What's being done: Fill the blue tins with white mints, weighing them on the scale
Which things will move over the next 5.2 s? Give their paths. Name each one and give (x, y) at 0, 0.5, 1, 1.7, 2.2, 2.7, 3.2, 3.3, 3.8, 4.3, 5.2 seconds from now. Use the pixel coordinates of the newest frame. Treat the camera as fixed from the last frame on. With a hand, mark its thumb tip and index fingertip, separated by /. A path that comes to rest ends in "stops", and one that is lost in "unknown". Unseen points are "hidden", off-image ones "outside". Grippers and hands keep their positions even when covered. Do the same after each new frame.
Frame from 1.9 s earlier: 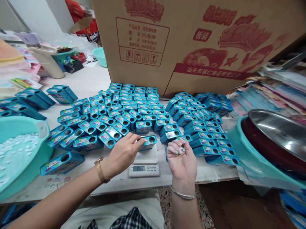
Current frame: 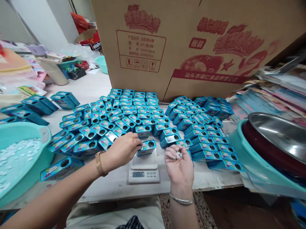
blue mint tin: (146, 148) (147, 145) (101, 171) (90, 155) stops
blue mint tin: (61, 169) (61, 169) (61, 169) (68, 191) (145, 151) (144, 150) (144, 150) (144, 149) (146, 149) (142, 150) (146, 149)
handful of white mints: (178, 155) (180, 157) (175, 157) (168, 157) (180, 156) (176, 144) (169, 139) (164, 138) (155, 140) hidden hidden
left hand: (141, 147)/(142, 148) (155, 147)/(155, 140) (97, 177)/(99, 169) (65, 196)/(60, 172) (144, 155)/(141, 131) (102, 173)/(81, 150) (138, 161)/(131, 137) (146, 158)/(143, 136) (151, 154)/(152, 142) (119, 160)/(118, 146) (143, 154)/(151, 149)

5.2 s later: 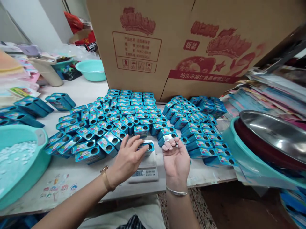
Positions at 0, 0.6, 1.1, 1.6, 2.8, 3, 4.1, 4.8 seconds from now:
blue mint tin: (145, 148) (147, 147) (145, 151) (67, 182) hidden hidden (56, 166) (56, 166)
teal plastic basin of mints: (16, 163) (16, 163) (16, 163) (16, 163) (7, 178) outside stops
left hand: (142, 153)/(150, 148) (148, 153)/(155, 149) (147, 157)/(150, 145) (61, 189)/(74, 172) outside outside (17, 124)/(19, 122) (19, 122)/(20, 120)
right hand: (180, 139)/(178, 142) (180, 141)/(179, 143) (177, 144)/(178, 145) (147, 134)/(149, 136) outside outside outside outside

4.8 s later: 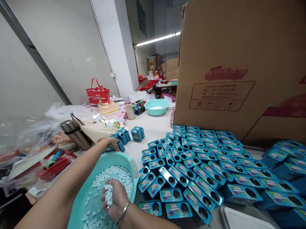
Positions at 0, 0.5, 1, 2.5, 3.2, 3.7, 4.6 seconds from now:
blue mint tin: hidden hidden (122, 140) outside outside outside outside
handful of white mints: (109, 195) (108, 195) (111, 190) hidden outside outside outside
left hand: (119, 146)/(118, 144) (119, 146)/(119, 143) (121, 144)/(120, 140) outside outside outside/(250, 224) outside/(271, 228)
right hand: (109, 183)/(108, 184) (109, 184)/(108, 184) (110, 179)/(109, 181) outside outside outside outside

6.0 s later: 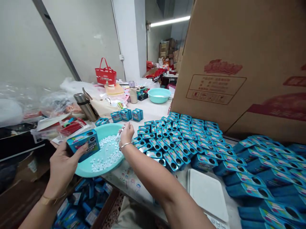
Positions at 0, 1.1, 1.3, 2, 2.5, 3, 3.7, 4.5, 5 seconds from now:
blue mint tin: (85, 144) (233, 164) (239, 168) (222, 180) (218, 182) (218, 182) (222, 182) (226, 181) (226, 181)
handful of white mints: (122, 130) (228, 169) (230, 172) (274, 196) (288, 210) (279, 201) (261, 187) outside (300, 217)
left hand: (88, 144)/(82, 135) (235, 171)/(249, 159) (239, 173)/(255, 163) (223, 184)/(222, 174) (206, 172)/(204, 149) (207, 179)/(206, 158) (231, 193)/(234, 179) (222, 176)/(218, 157) (215, 178)/(213, 161)
right hand: (130, 123)/(125, 123) (233, 163)/(232, 163) (234, 165)/(234, 165) (278, 184)/(282, 188) (288, 195)/(294, 200) (283, 190)/(287, 193) (277, 180)/(269, 182) (305, 200)/outside (304, 204)/outside

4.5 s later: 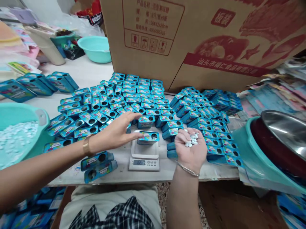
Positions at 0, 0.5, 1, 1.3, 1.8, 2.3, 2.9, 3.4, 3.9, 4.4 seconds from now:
blue mint tin: (148, 137) (148, 137) (149, 136) (153, 130) (158, 132) (153, 134) (149, 140) stops
handful of white mints: (192, 140) (189, 143) (173, 139) (169, 139) (166, 137) (171, 138) (186, 142) (177, 140) (172, 141) (171, 142)
left hand: (143, 135)/(144, 117) (138, 139)/(140, 122) (147, 142)/(147, 132) (151, 134)/(156, 127) (155, 137)/(161, 133) (150, 139)/(152, 129) (136, 140)/(134, 113) (136, 137)/(140, 125) (170, 136)/(179, 132) (169, 135)/(167, 120)
right hand: (194, 130)/(198, 134) (192, 134)/(194, 137) (180, 132)/(180, 133) (176, 131)/(175, 132) (171, 130)/(171, 130) (176, 130)/(178, 131) (189, 133)/(192, 135) (179, 129)/(182, 131) (174, 128)/(176, 131) (175, 131)/(175, 133)

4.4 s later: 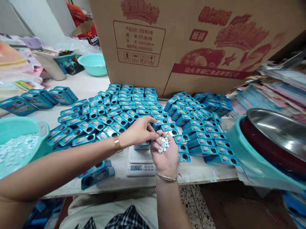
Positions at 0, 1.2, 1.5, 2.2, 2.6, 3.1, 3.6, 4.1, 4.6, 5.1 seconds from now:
blue mint tin: (142, 146) (142, 146) (146, 142) (49, 177) (55, 167) stops
blue mint tin: (98, 177) (98, 177) (98, 177) (98, 177) (98, 177) (110, 187) (141, 147) (142, 145) (140, 142) (143, 142)
handful of white mints: (164, 144) (178, 145) (176, 144) (167, 145) (168, 149) (171, 150) (182, 149) (181, 148) (172, 142) (162, 137)
left hand: (160, 137)/(158, 124) (142, 135)/(142, 120) (148, 151)/(152, 133) (39, 184)/(49, 170) (95, 193)/(94, 172) (104, 192)/(116, 183) (146, 152)/(145, 136) (146, 150)/(141, 122) (120, 151)/(108, 122) (147, 150)/(148, 134)
right hand: (166, 134)/(166, 135) (180, 135)/(183, 137) (177, 135)/(181, 137) (165, 137)/(170, 136) (166, 141)/(171, 140) (171, 141)/(175, 141) (184, 140)/(186, 142) (181, 138)/(184, 140) (175, 132)/(176, 136) (169, 125)/(165, 129)

